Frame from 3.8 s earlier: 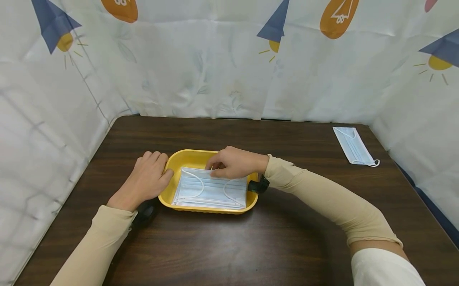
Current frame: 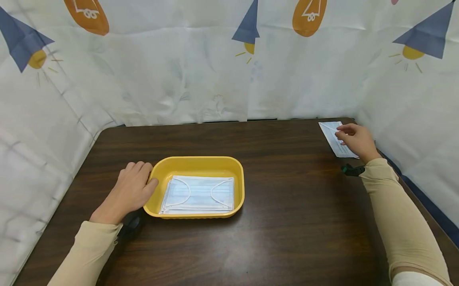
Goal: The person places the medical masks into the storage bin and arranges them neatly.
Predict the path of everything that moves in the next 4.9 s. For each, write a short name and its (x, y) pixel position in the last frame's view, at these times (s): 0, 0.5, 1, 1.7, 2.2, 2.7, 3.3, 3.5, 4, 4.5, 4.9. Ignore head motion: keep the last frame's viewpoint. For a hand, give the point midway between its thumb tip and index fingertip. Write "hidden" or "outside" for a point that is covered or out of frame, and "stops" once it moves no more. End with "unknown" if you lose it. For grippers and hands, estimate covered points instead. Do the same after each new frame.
right hand: (332, 131) (344, 132) (343, 138) (343, 142) (341, 144) (340, 145) (341, 143) (340, 143) (341, 142) (344, 143) (345, 141)

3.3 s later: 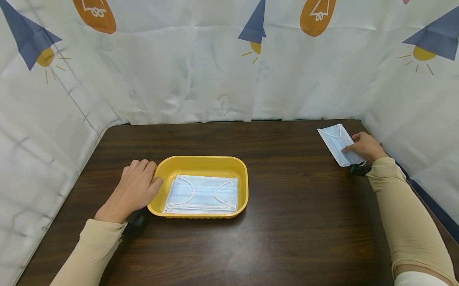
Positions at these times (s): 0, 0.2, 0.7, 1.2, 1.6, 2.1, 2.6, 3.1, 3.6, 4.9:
light blue medical mask: (341, 145) (341, 146) (338, 145) (342, 146) (344, 147) (342, 148) (340, 147) (336, 146) (328, 144) (312, 145)
right hand: (346, 145) (345, 145) (346, 144) (350, 144) (351, 143) (347, 141) (345, 139) (339, 136) (330, 135) (313, 136)

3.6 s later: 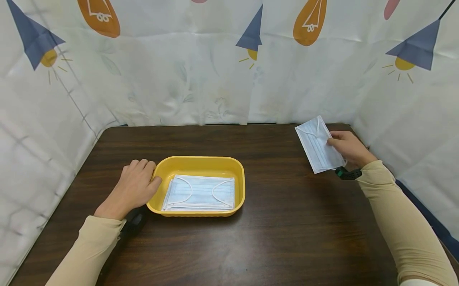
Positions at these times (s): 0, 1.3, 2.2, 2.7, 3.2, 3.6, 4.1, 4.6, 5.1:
light blue medical mask: (320, 145) (305, 146) (289, 147) (277, 147) (263, 146) (244, 147) (220, 157) (206, 175) (203, 189)
right hand: (322, 137) (306, 138) (289, 139) (276, 138) (262, 135) (242, 139) (220, 151) (204, 167) (196, 179)

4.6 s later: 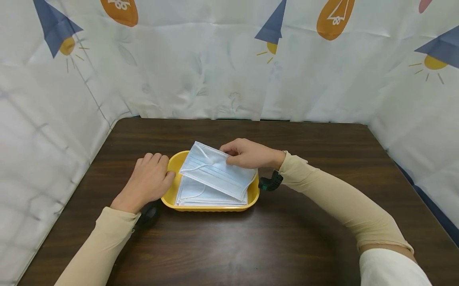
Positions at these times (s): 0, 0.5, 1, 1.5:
light blue medical mask: (218, 170) (214, 184) (213, 189) (213, 189)
right hand: (217, 163) (209, 175) (206, 172) unknown

